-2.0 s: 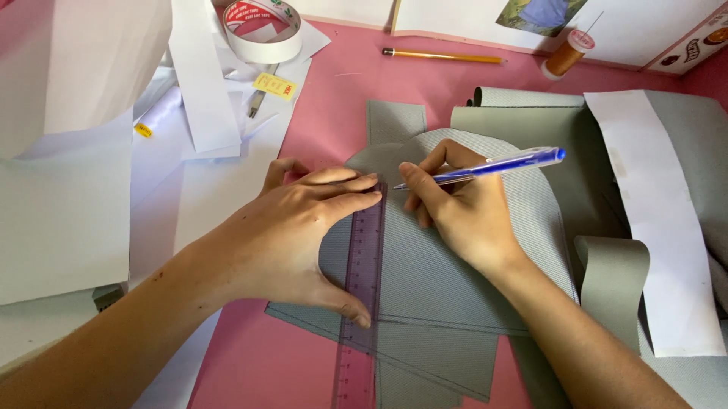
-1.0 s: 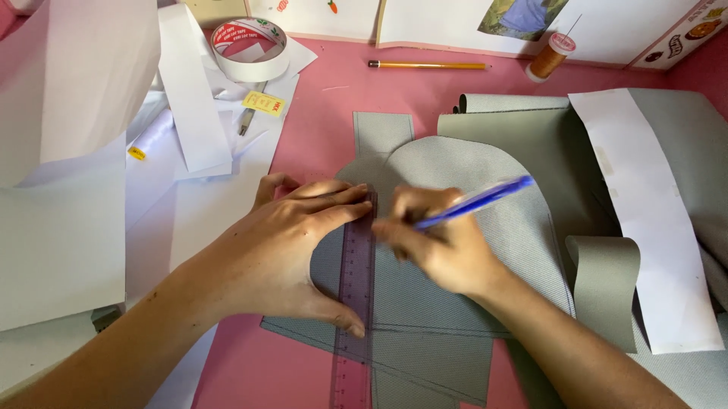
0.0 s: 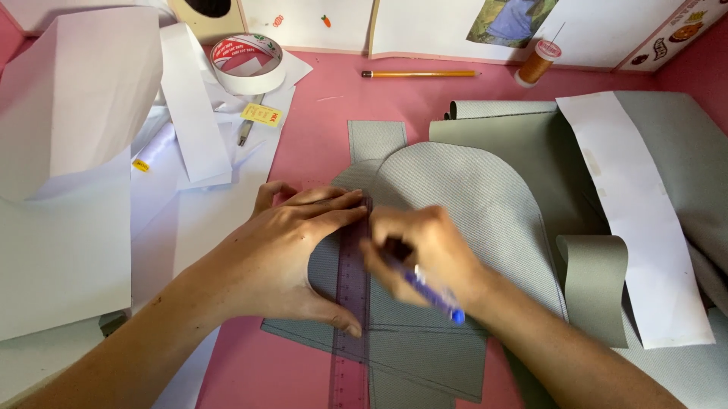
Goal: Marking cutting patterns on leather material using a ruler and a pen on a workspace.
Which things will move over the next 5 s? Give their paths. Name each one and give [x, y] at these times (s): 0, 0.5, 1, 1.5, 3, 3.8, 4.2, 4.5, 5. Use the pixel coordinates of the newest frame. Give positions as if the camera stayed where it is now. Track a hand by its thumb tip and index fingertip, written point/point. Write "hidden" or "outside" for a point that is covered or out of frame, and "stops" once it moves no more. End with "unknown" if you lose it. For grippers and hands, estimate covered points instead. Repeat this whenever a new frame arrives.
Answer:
translucent pink ruler: [351, 316] [289, 304] [249, 309] [252, 305] [306, 361] [315, 348] [317, 337] [337, 328] [364, 359]
blue ballpoint pen: [417, 282] [504, 176] [476, 181] [662, 125] [471, 215] [432, 175] [428, 177] [464, 170] [472, 150]
dome-shaped gray leather piece: [462, 245] [462, 245] [449, 244] [547, 210] [608, 240] stops
dome-shaped gray leather piece: [400, 350] [400, 350] [400, 350] [400, 350] [408, 245] stops
left hand: [356, 344]/[371, 215] [300, 271]/[327, 188] [277, 198]/[301, 165] [298, 248]/[311, 185] [325, 358]/[318, 215] [322, 359]/[319, 208] [321, 360]/[314, 205] [365, 385]/[322, 252] outside
right hand: [364, 242]/[391, 261] [457, 128]/[428, 147] [431, 192]/[488, 165] [577, 146]/[623, 113] [427, 233]/[443, 170] [418, 124]/[363, 135] [405, 127]/[353, 150] [446, 115]/[397, 137] [440, 103]/[400, 142]

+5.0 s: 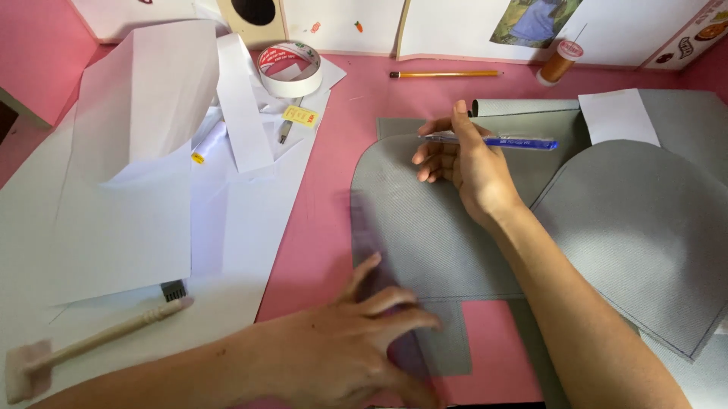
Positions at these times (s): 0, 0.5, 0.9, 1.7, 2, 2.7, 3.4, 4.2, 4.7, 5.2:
translucent pink ruler: [392, 318] [383, 307] [344, 310] [340, 302] [340, 299] [341, 296] [342, 287] [340, 284] [339, 292] [336, 292]
blue ballpoint pen: [490, 141] [484, 144] [481, 147] [481, 148] [479, 149] [485, 153] [420, 151] [397, 159] [410, 150] [408, 151]
left hand: [390, 392]/outside [378, 324]/[391, 228] [335, 307]/[351, 224] [340, 304]/[347, 207] [339, 304]/[348, 207] [340, 303]/[350, 210] [339, 304]/[350, 207] [341, 302]/[353, 209] [341, 304]/[352, 212] [339, 304]/[345, 208]
right hand: [462, 100]/[425, 134] [451, 106]/[418, 140] [441, 108]/[414, 144] [447, 107]/[414, 141] [448, 108]/[413, 140] [456, 108]/[437, 135] [363, 168]/[368, 184] [349, 178]/[360, 182] [357, 164]/[367, 190] [358, 167]/[363, 198]

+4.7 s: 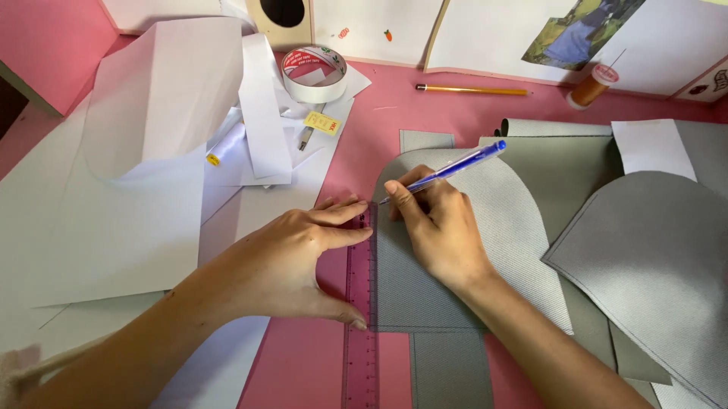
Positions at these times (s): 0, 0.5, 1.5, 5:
blue ballpoint pen: [444, 173] [441, 173] [458, 168] [575, 235]
left hand: [360, 333]/[377, 233] [357, 331]/[369, 228] [364, 312]/[364, 207] [370, 363]/[378, 218]
right hand: [387, 183]/[394, 211] [387, 186]/[389, 219] [400, 178]/[399, 203] [503, 211]/[483, 199]

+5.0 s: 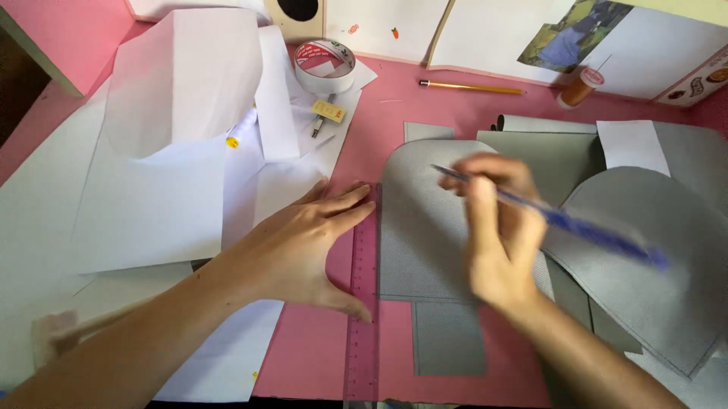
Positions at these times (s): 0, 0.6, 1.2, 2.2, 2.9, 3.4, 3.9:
translucent pink ruler: [364, 304] [366, 286] [366, 273] [367, 280] stops
blue ballpoint pen: [548, 214] [482, 174] [491, 172] [423, 224] [416, 221] [443, 169] [445, 174]
right hand: [489, 193]/[472, 184] [425, 178]/[433, 195] [437, 169]/[441, 177] [380, 260]/[393, 269] [373, 252]/[393, 258] [393, 179]/[395, 188] [396, 175]/[398, 189]

